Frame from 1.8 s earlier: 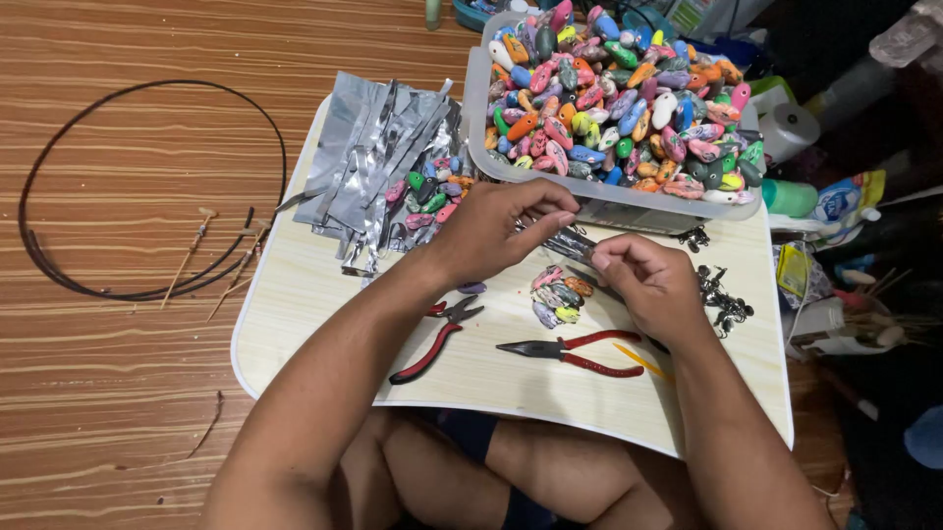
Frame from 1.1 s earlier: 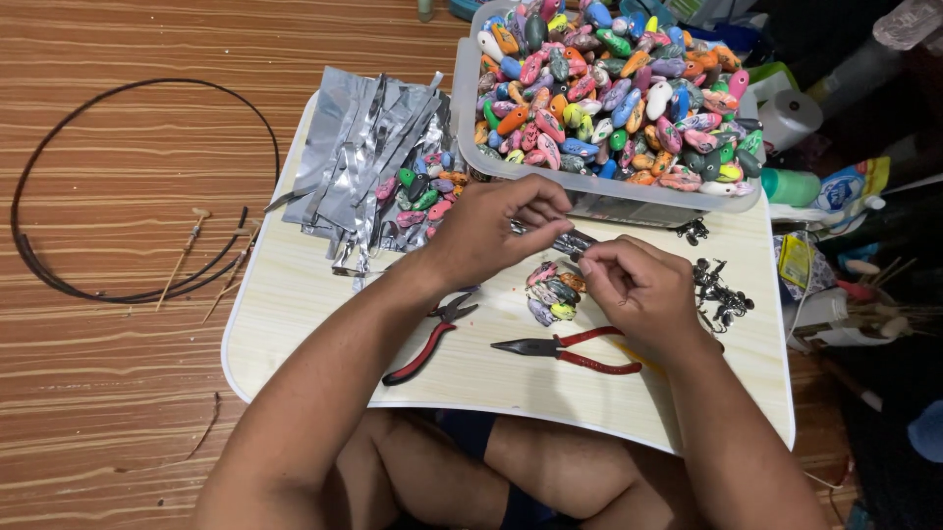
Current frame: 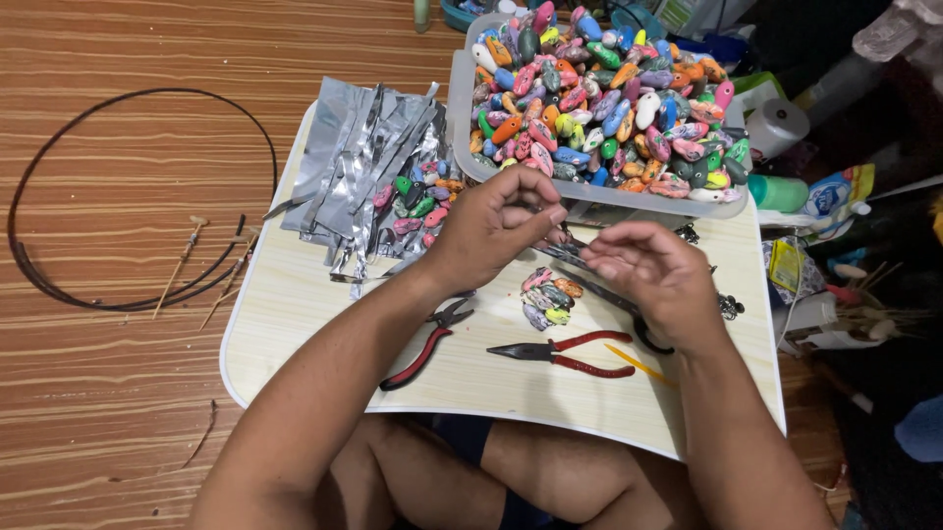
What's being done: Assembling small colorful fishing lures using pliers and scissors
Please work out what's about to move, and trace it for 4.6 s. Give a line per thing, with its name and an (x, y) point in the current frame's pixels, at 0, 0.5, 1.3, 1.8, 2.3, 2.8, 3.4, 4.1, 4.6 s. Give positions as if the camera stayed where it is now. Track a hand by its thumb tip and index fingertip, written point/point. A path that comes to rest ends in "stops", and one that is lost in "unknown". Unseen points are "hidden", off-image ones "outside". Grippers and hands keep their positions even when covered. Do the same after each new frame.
thin wire leader with swivel: (575, 240) (600, 246) (608, 240) (615, 233) (603, 251) (592, 269) (597, 238) (586, 256) (598, 251)
left hand: (558, 213)/(555, 194) (563, 233)/(554, 195) (572, 237)/(583, 216) (574, 248)/(585, 227) (577, 257)/(590, 240) (584, 282)/(592, 198) (580, 239)/(578, 239) (575, 253)/(574, 257) (590, 258)/(590, 252)
right hand: (602, 270)/(607, 234) (689, 233)/(679, 183) (650, 287)/(665, 274) (712, 248)/(692, 237) (707, 260)/(681, 264) (604, 274)/(588, 278) (606, 250)/(612, 236) (592, 269)/(595, 255) (602, 261)/(606, 248)

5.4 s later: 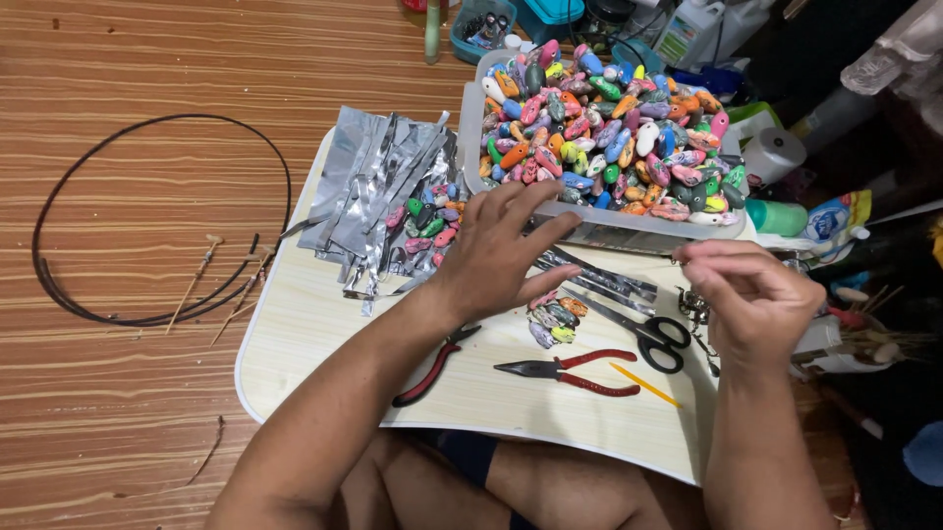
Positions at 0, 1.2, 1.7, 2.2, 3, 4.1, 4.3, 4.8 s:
thin wire leader with swivel: (673, 258) (629, 248) (627, 248) (630, 247) (675, 231) (683, 231) (682, 231) (676, 237)
left hand: (580, 267)/(576, 214) (529, 211)/(541, 214) (535, 204)/(535, 173) (549, 211)/(553, 198) (605, 205)/(603, 198) (583, 180)/(592, 171) (578, 159)/(593, 133) (572, 150)/(583, 133)
right hand: (693, 272)/(705, 264) (645, 255)/(649, 242) (641, 256)/(643, 243) (641, 254)/(644, 244) (681, 233)/(679, 231) (690, 233)/(686, 229) (689, 235)/(685, 231) (682, 241)/(679, 236)

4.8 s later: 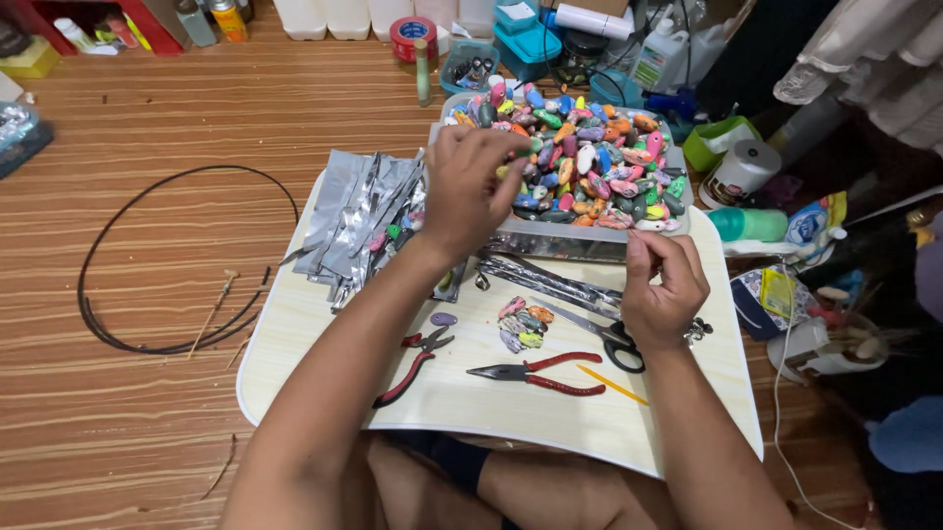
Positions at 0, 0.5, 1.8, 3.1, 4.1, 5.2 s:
thin wire leader with swivel: (628, 231) (630, 229) (624, 230) (624, 229) (623, 227) (553, 306)
left hand: (526, 159)/(532, 143) (566, 167)/(555, 147) (538, 177)/(542, 146) (509, 146)/(506, 124) (514, 153)/(503, 142) (500, 135)/(489, 132)
right hand: (633, 235)/(631, 230) (634, 236)/(634, 233) (628, 239)/(628, 234) (629, 238)/(629, 234) (628, 234)/(627, 232) (569, 311)/(564, 307)

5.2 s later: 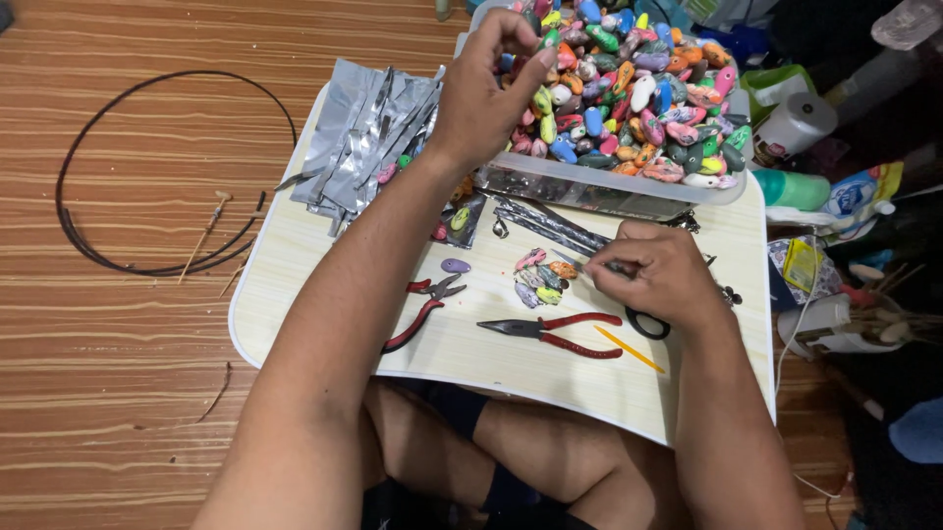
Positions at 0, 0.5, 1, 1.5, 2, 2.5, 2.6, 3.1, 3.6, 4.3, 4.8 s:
thin wire leader with swivel: (579, 265) (595, 237) stops
left hand: (548, 56)/(535, 52) (534, 52)/(547, 17) (571, 65)/(566, 28) (541, 53)/(540, 44) (528, 44)/(530, 33) (553, 54)/(556, 53) (552, 85)/(563, 56) (553, 91)/(555, 77) (555, 102)/(565, 82) (550, 61)/(555, 51) (539, 44)/(542, 50)
right hand: (597, 272)/(591, 267) (607, 241)/(608, 238) stops

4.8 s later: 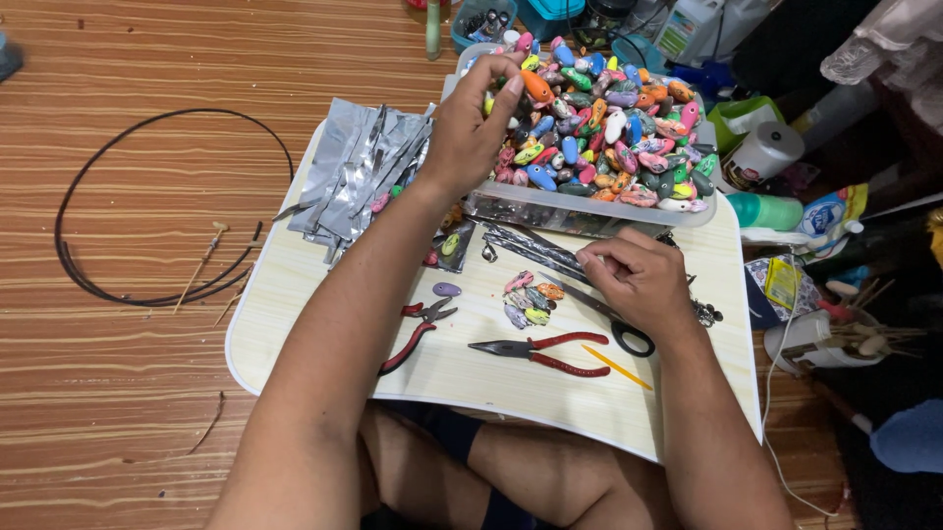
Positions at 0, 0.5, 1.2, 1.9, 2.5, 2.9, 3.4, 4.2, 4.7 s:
dark green lure body: hidden hidden hidden hidden (473, 97) (471, 99) (494, 108) (449, 135) (459, 148)
left hand: (516, 84)/(519, 89) (506, 93)/(502, 106) (526, 94)/(533, 84) (513, 99)/(529, 96) (497, 81)/(498, 84) (503, 72)/(504, 97) (517, 124)/(508, 109) (466, 129)/(481, 126) (479, 149)/(477, 149)

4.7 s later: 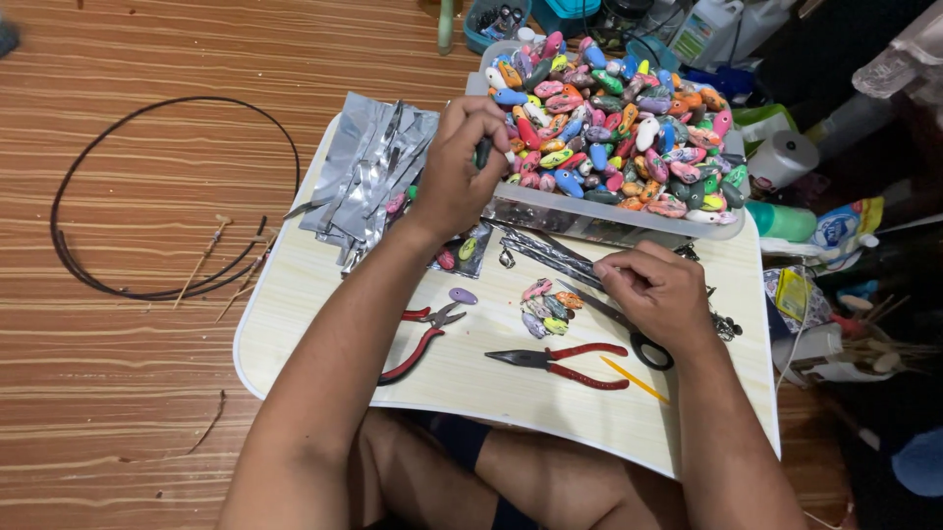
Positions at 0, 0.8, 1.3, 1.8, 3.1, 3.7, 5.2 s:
dark green lure body: (482, 152) (493, 164) (465, 147) (433, 152) hidden hidden hidden
left hand: (502, 153)/(501, 153) (535, 178)/(515, 155) (494, 136)/(497, 131) (449, 169)/(451, 147) (424, 115)/(433, 116) (502, 155)/(502, 119) (520, 174)/(521, 136)

